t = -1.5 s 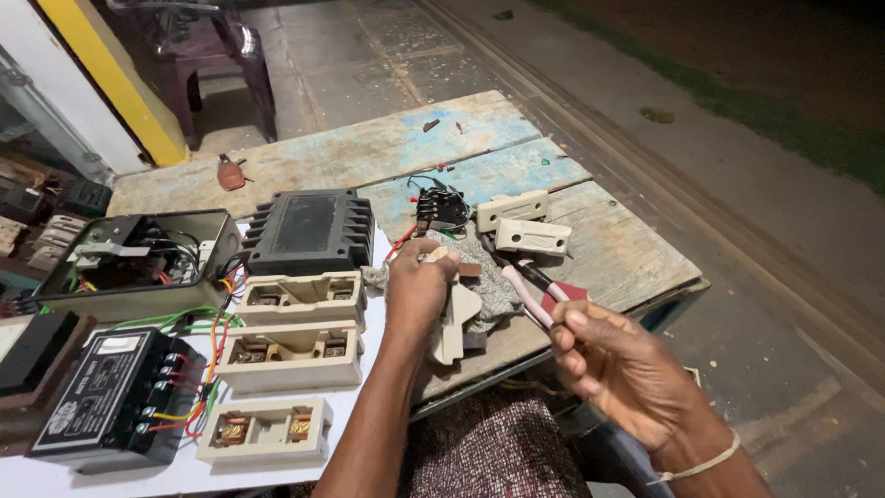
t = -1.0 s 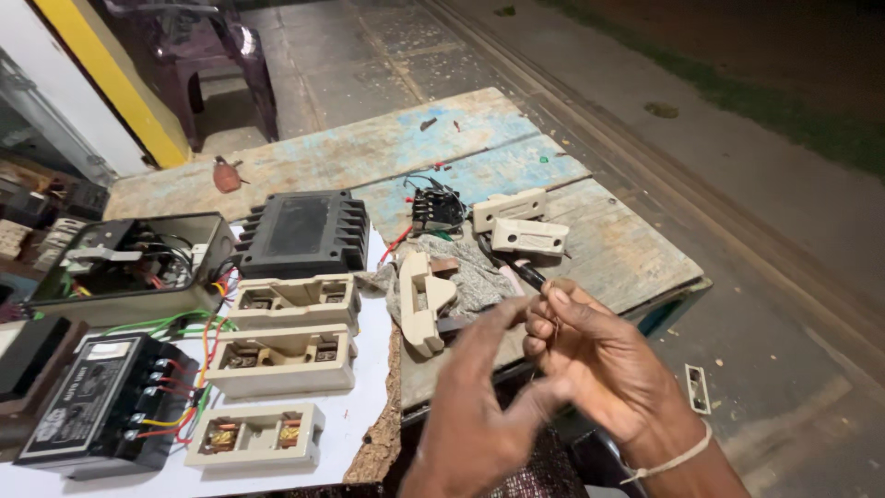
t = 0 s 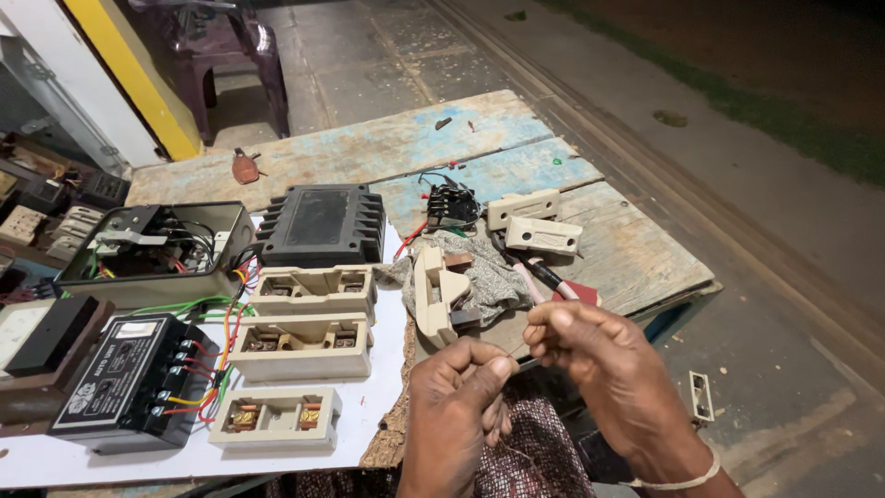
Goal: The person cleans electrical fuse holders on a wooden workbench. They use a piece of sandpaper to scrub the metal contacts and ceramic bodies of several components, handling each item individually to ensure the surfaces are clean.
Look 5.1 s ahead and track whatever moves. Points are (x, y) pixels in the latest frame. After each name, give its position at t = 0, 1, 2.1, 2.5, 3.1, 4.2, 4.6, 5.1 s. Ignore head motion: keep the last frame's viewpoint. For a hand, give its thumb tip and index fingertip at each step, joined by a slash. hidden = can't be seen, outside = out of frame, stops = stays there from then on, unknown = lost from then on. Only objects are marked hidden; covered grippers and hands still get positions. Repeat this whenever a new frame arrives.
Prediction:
thin copper fuse wire: (523, 361) (520, 360) (515, 358) (512, 357) (512, 364) (514, 365) (511, 369) (514, 377)
left hand: (507, 360)/(515, 373) (501, 403)/(508, 366) (500, 394)/(499, 368) (509, 372)/(524, 378) (500, 372)/(512, 384) (500, 380)/(512, 379) (500, 381)/(504, 389) (491, 389)/(498, 394)
right hand: (560, 318)/(536, 320) (567, 302)/(554, 298) (535, 338)/(527, 328) (526, 357)/(516, 349) (531, 351)/(519, 357) (535, 347)/(526, 358) (537, 349)/(528, 369) (544, 363)/(540, 371)

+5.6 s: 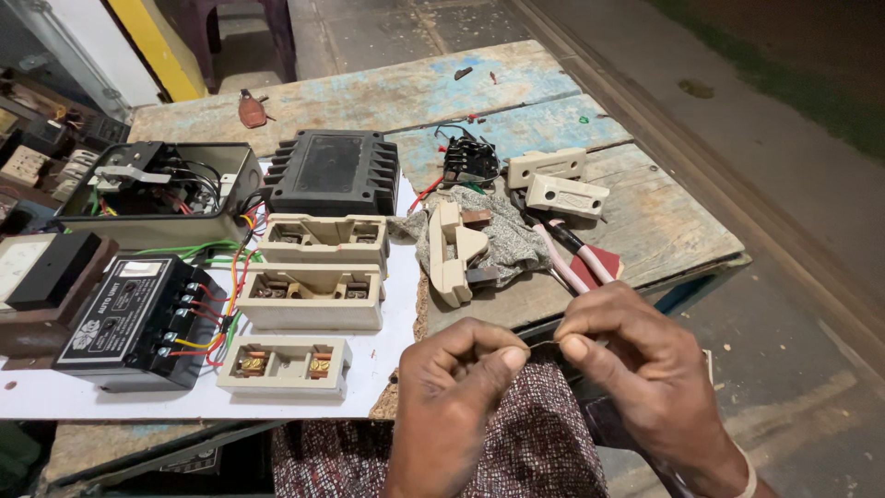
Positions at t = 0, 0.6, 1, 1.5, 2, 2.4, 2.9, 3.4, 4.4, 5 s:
thin copper fuse wire: (542, 344) (535, 349) (532, 352) (533, 356) (531, 358) (528, 357) (527, 360) (523, 361) (520, 355) (530, 359)
left hand: (518, 356)/(524, 363) (502, 353)/(509, 350) (500, 355)/(508, 361) (505, 353)/(506, 353) (506, 351)/(509, 344) (502, 347)/(503, 343) (504, 355)/(510, 350) (500, 353)/(503, 348) (495, 347)/(503, 339) (509, 350)/(523, 359)
right hand: (572, 350)/(566, 342) (577, 341)/(578, 365) (571, 356)/(560, 361) (569, 357)/(564, 376) (558, 360)/(558, 382) (553, 370)/(548, 368) (565, 344)/(557, 394) (551, 383)/(557, 375) (545, 367)/(537, 349) (555, 359)/(541, 392)

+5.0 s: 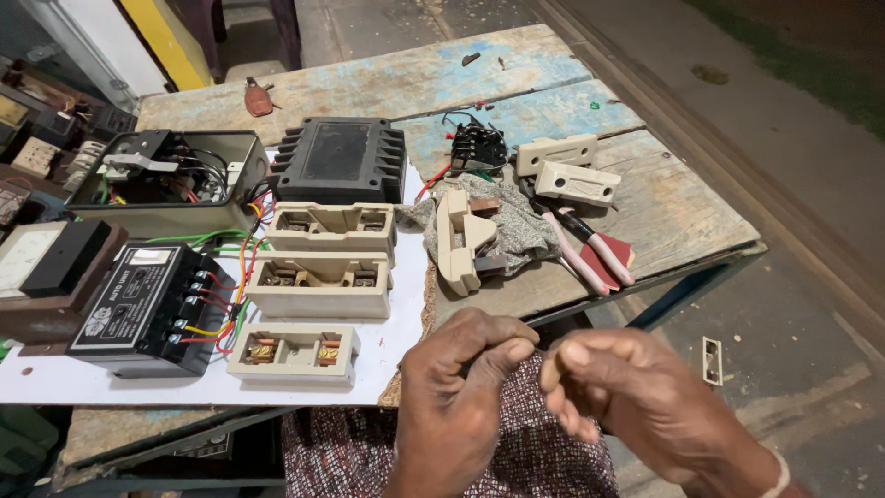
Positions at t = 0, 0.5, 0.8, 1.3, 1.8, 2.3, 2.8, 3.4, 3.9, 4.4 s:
left hand: (523, 341)/(537, 350) (519, 340)/(532, 347) (516, 338)/(533, 343) (518, 333)/(534, 339) (515, 343)/(535, 340) (519, 343)/(528, 351) (524, 349)/(533, 353) (520, 344)/(530, 346) (531, 359)/(541, 356) (522, 350)/(529, 336)
right hand: (569, 351)/(554, 384) (556, 363)/(558, 345) (580, 332)/(541, 381) (550, 352)/(552, 329) (564, 353)/(552, 374) (548, 358)/(547, 344) (567, 342)/(553, 381) (559, 361)/(553, 340) (575, 358)/(561, 377) (578, 350)/(543, 391)

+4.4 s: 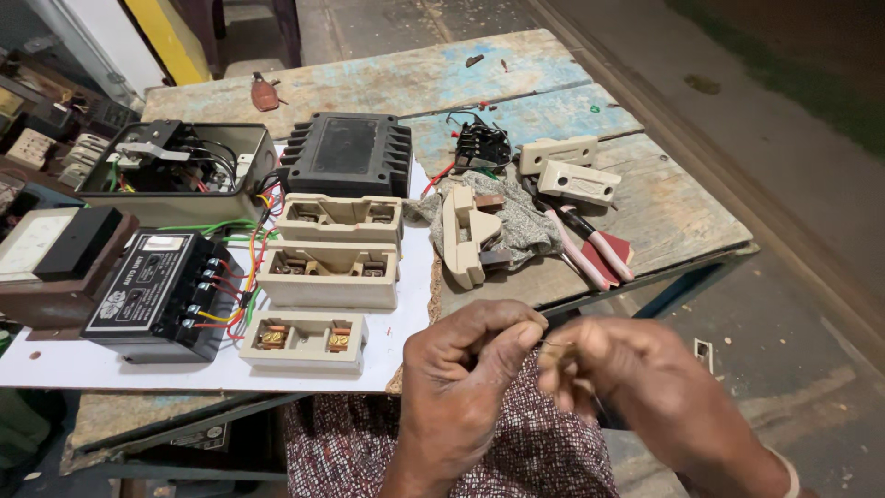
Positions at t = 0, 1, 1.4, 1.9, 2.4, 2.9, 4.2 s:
left hand: (530, 334)/(537, 321) (543, 344)/(548, 345) (543, 341)/(548, 340) (549, 348)/(552, 356) (534, 333)/(542, 344) (543, 347)/(552, 349) (544, 347)/(549, 350)
right hand: (583, 335)/(548, 375) (572, 358)/(563, 341) (581, 348)/(557, 355) (574, 351)/(562, 366) (563, 360)/(555, 355) (579, 348)/(564, 371) (592, 321)/(575, 339)

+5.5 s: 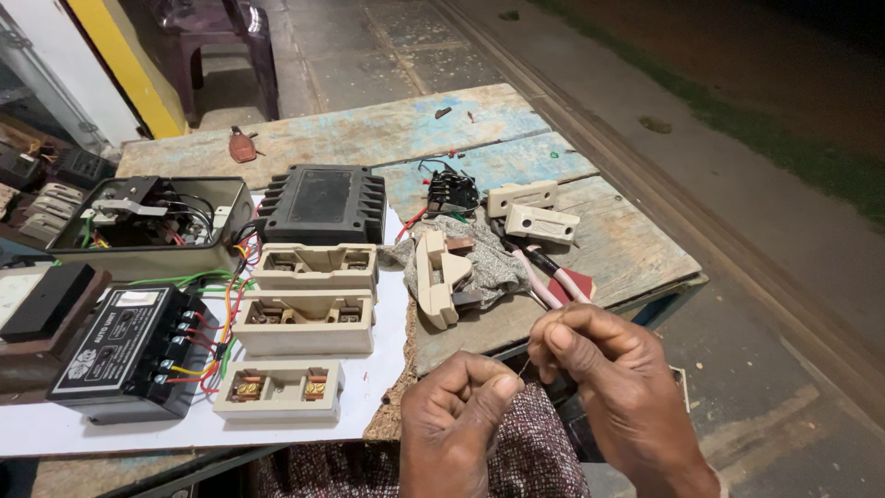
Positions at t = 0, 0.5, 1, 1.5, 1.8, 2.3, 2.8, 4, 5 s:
thin copper fuse wire: (527, 364) (529, 361) (531, 359) (535, 359) (538, 351) (552, 339) (517, 346) (517, 373) (529, 362)
left hand: (510, 376)/(509, 392) (510, 378)/(512, 393) (508, 381)/(515, 396) (509, 381)/(519, 396) (511, 384)/(524, 405) (505, 385)/(512, 409) (500, 379)/(508, 400) (504, 378)/(518, 400) (514, 384)/(529, 406)
right hand: (559, 330)/(541, 341) (571, 317)/(546, 327) (572, 305)/(551, 322) (575, 307)/(551, 321) (597, 282)/(575, 292) (624, 262)/(611, 272) (618, 274)/(550, 286) (533, 361)/(511, 367) (551, 331)/(536, 340)

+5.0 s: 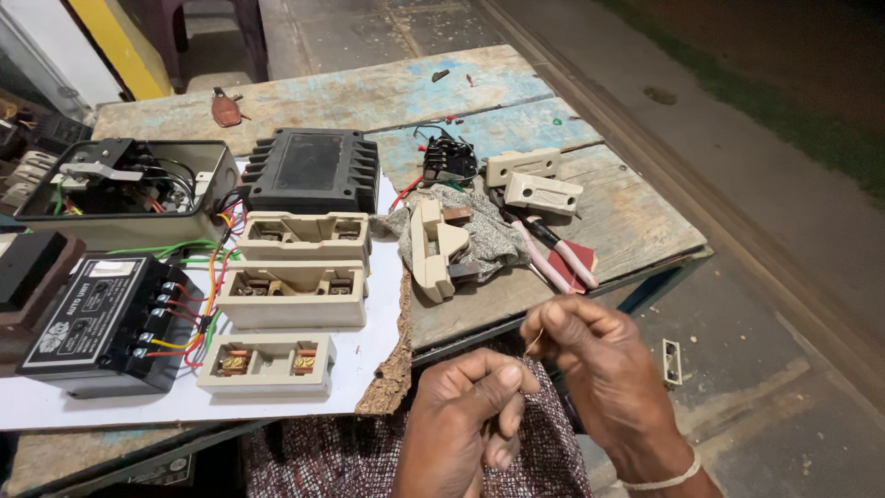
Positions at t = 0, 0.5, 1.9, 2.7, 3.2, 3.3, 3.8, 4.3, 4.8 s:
thin copper fuse wire: (532, 343) (575, 314) (531, 355) (534, 354) (548, 338) (550, 337) (526, 350) (546, 337) (535, 352)
left hand: (516, 366)/(532, 389) (522, 377)/(532, 398) (514, 367)/(528, 358) (508, 362)/(530, 380) (495, 366)/(510, 379) (491, 367)/(506, 380) (491, 368)/(508, 387) (484, 365)/(500, 381) (519, 369)/(515, 355)
right hand: (556, 311)/(540, 320) (625, 251)/(612, 265) (566, 324)/(549, 339) (565, 324)/(548, 339) (597, 310)/(575, 319) (598, 310)/(579, 319) (564, 356)/(540, 346) (577, 326)/(561, 333) (561, 342)/(547, 349)

